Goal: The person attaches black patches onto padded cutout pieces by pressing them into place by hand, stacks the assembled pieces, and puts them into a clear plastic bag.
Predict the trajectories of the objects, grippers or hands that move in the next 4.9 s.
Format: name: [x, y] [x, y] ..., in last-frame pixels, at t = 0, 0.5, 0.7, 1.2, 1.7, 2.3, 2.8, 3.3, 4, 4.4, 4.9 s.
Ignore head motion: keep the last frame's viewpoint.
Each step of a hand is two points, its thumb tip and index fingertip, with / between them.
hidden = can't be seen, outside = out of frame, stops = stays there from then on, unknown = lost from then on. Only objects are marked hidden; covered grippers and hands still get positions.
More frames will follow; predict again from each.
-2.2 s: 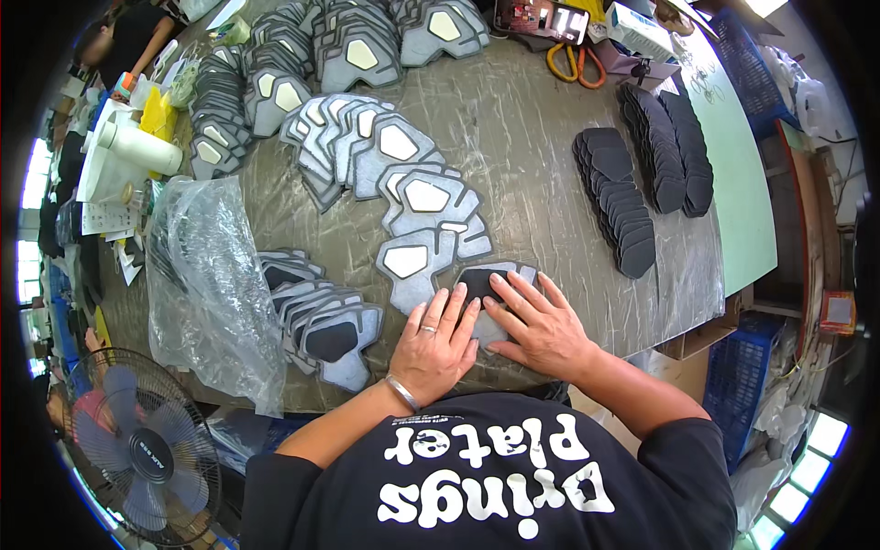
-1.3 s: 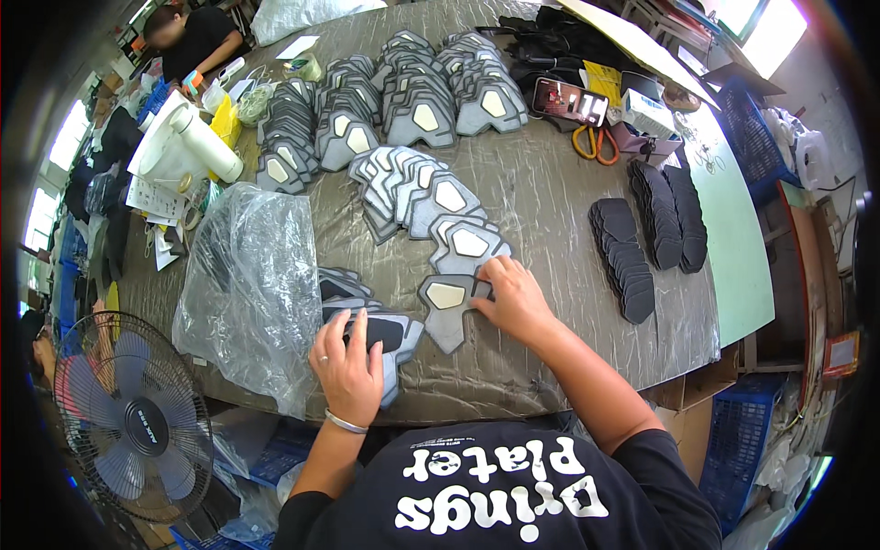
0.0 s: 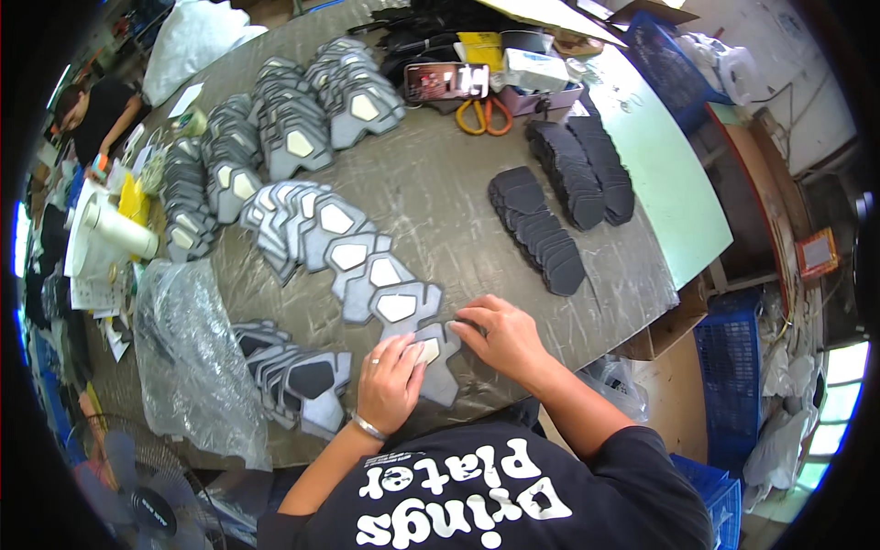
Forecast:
grey padded cutout piece: [433, 359] [438, 358] [438, 358] [438, 358] [438, 358] [438, 358] [438, 358] [438, 358] [430, 357] [350, 386] [328, 379]
black patch: hidden hidden hidden [464, 271] [427, 350] [425, 350] [423, 350] [426, 343] [421, 350] [340, 377] [331, 380]
right hand: [462, 325]/[463, 306] [536, 195]/[546, 188] [534, 192]/[540, 188] [497, 269]/[501, 264] [448, 345]/[463, 325] [448, 347]/[465, 304] [443, 346]/[454, 310] [446, 393]/[430, 348] [451, 362]/[452, 313] [377, 371]/[379, 350] [435, 311]/[440, 280]

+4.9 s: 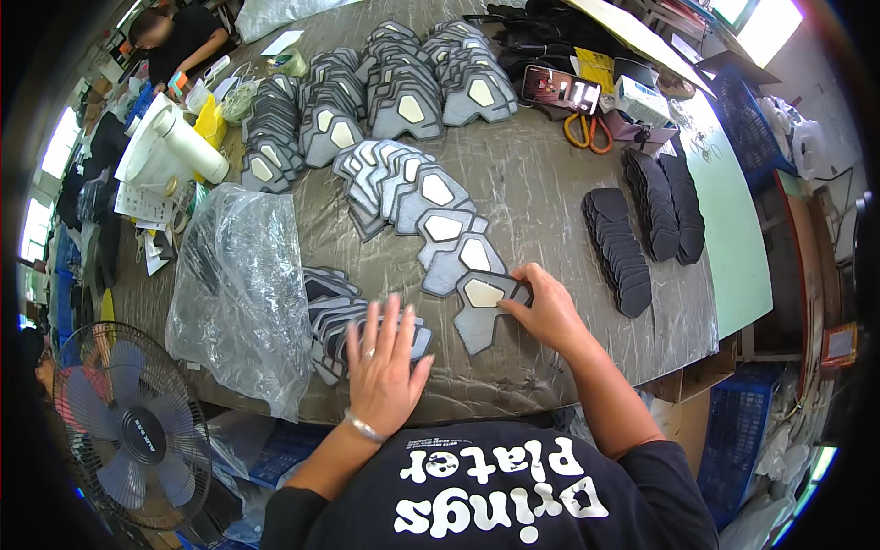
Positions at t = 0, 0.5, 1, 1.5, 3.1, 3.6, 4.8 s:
grey padded cutout piece: [483, 304] [525, 324] [513, 337] stops
grey padded cutout piece: [463, 261] [496, 268] stops
left hand: [421, 355]/[399, 305] [474, 316]/[464, 282] [498, 341]/[508, 311] [495, 342]/[503, 313] [491, 368]/[494, 345] [493, 365]/[501, 337] [492, 361]/[509, 325]
right hand: [506, 303]/[517, 275] [550, 315]/[547, 299] [613, 210]/[623, 201] [611, 203]/[619, 198] [527, 319]/[538, 324] [526, 318]/[538, 322] [510, 362]/[515, 321]

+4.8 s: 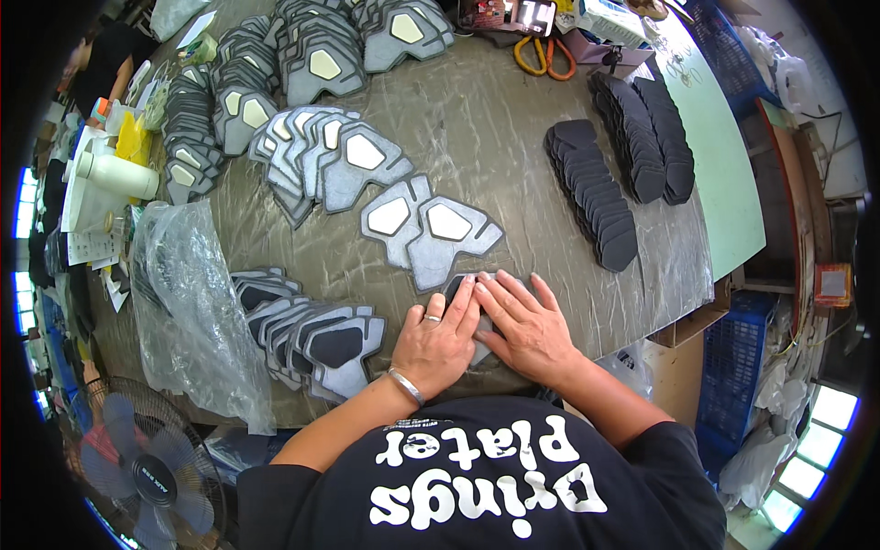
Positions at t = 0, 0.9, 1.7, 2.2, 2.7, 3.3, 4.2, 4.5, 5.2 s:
grey padded cutout piece: [477, 313] [478, 306] [345, 356] stops
grey padded cutout piece: [447, 236] [447, 236] [469, 269] [480, 279] stops
grey padded cutout piece: [395, 221] [395, 221] [395, 221] [435, 217] [433, 227] stops
black patch: [467, 296] [475, 296] [340, 349] stops
left hand: [462, 333]/[474, 293] [462, 341]/[460, 299] [408, 300]/[374, 251] [478, 263]/[437, 210] [495, 283]/[468, 230] [607, 226]/[589, 180] [464, 323]/[461, 296] [466, 322]/[465, 292] [464, 320]/[470, 287]
right hand: [481, 333]/[480, 288] [497, 307]/[511, 264] [505, 266]/[482, 222] [581, 129]/[594, 131] [577, 119]/[578, 116] [548, 105]/[560, 109] [501, 256]/[504, 271] stops

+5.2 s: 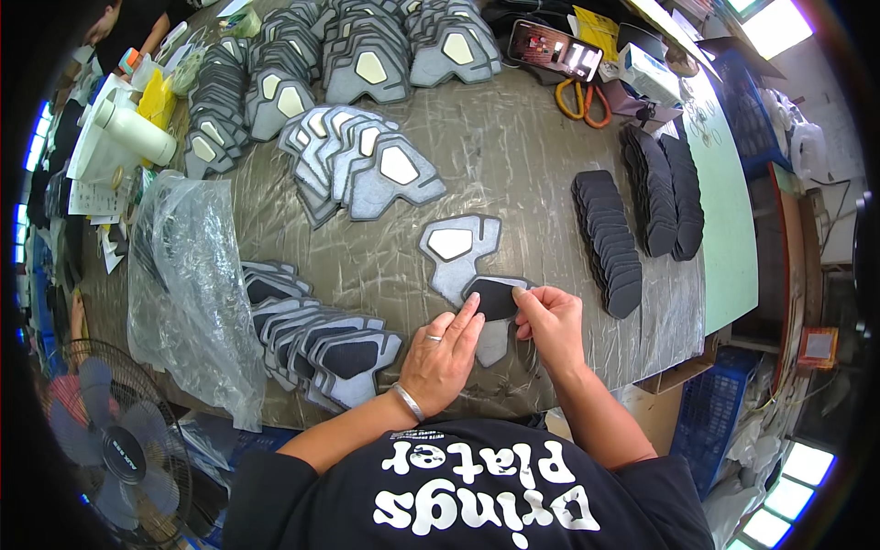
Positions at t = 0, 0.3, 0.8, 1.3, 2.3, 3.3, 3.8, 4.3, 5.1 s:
grey padded cutout piece: [494, 311] [494, 311] [494, 311] [494, 311] [494, 311] [497, 312] [368, 367] [361, 369] [361, 369]
grey padded cutout piece: [455, 252] [455, 252] [455, 252] [455, 252] [455, 252] [455, 252] [464, 257] [510, 301] [510, 301]
black patch: [494, 298] [496, 298] [517, 286] [495, 297] [495, 299] [495, 297] [366, 356] [355, 362] [355, 362]
left hand: [467, 345]/[479, 315] [466, 342]/[483, 302] [468, 346]/[469, 312] [470, 344]/[476, 305] [478, 328]/[492, 289] [477, 350]/[472, 298] [364, 365]/[355, 330] [470, 361]/[473, 308] [594, 282]/[625, 263]
right hand: [517, 288]/[516, 305] [515, 295]/[515, 310] [533, 284]/[529, 299] [517, 290]/[516, 305] [512, 303]/[527, 296] [507, 316]/[526, 269] [449, 281]/[454, 229] [575, 287]/[587, 255] [629, 286]/[634, 281]

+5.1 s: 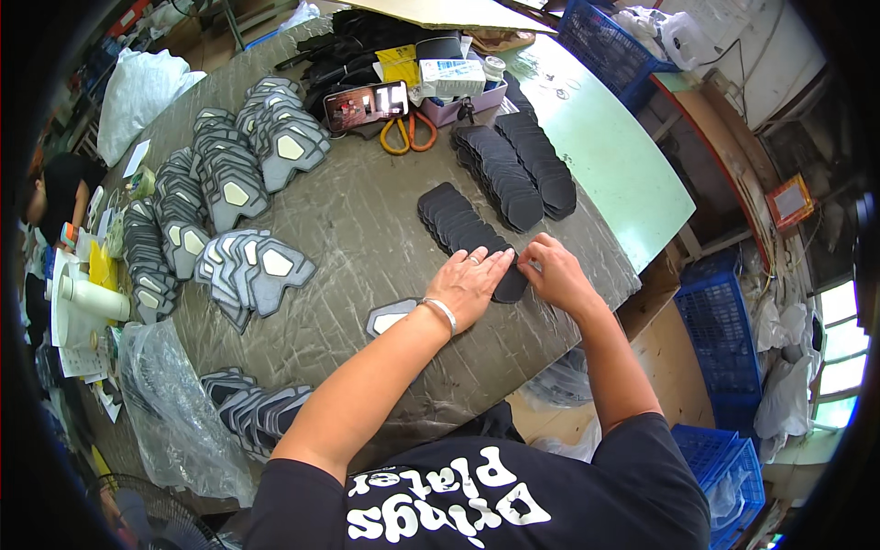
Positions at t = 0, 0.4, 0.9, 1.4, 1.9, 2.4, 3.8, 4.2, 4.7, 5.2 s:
grey padded cutout piece: [395, 323] [395, 323] [395, 323] [395, 323] [395, 323] [395, 323] [390, 345] [312, 440] stops
grey padded cutout piece: [276, 272] [276, 272] [276, 272] [276, 272] [276, 272] [276, 272] [276, 272] [276, 272] [275, 274] [317, 293]
stack of grey padded pieces: [234, 271] [234, 271] [234, 271] [234, 271] [234, 271] [234, 271] [234, 271] [234, 271] [237, 272] [273, 294]
black patch: [510, 283] [510, 329] [403, 329] [392, 326] [390, 325] [391, 324] [384, 331] [308, 430] stops
left hand: [485, 281]/[508, 250] [475, 282]/[502, 248] [399, 388]/[393, 359] [405, 384]/[393, 354] [408, 378]/[394, 338] [408, 363]/[396, 327] [401, 375]/[377, 341] [350, 448]/[290, 425] [233, 263]/[197, 258] [263, 263]/[256, 255]
right hand: [523, 268]/[527, 261] [541, 330]/[546, 324] [428, 325]/[431, 295] [418, 323]/[417, 284] [417, 319]/[414, 281] [414, 333]/[407, 304] [406, 333]/[401, 299] [338, 422]/[328, 406] [270, 292]/[273, 225] [302, 307]/[283, 248]

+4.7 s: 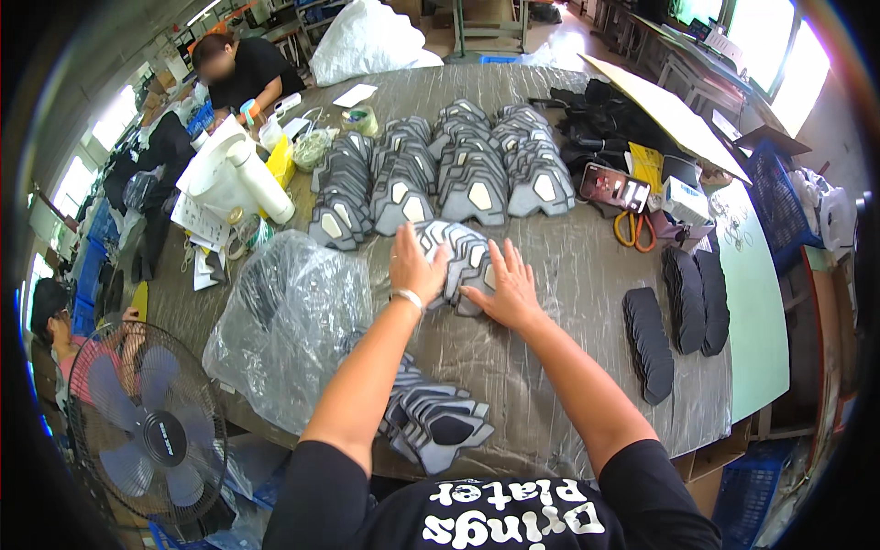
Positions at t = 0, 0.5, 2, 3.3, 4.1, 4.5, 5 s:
grey padded cutout piece: [478, 282] [508, 319] [572, 394] stops
stack of grey padded pieces: [447, 260] [468, 297] [498, 332] stops
black patch: hidden hidden [646, 382] [612, 411] [571, 392] stops
left hand: [447, 250]/[410, 223] [472, 266]/[463, 254] [572, 435]/[589, 391] [554, 439]/[567, 407] [547, 442]/[556, 412] [551, 431]/[564, 397] [555, 421]/[565, 397]
right hand: [465, 294]/[497, 241] [492, 323]/[501, 266] [656, 379]/[668, 362] [626, 414]/[636, 405] [583, 395]/[612, 360] [581, 396]/[610, 359] [586, 399]/[606, 382]

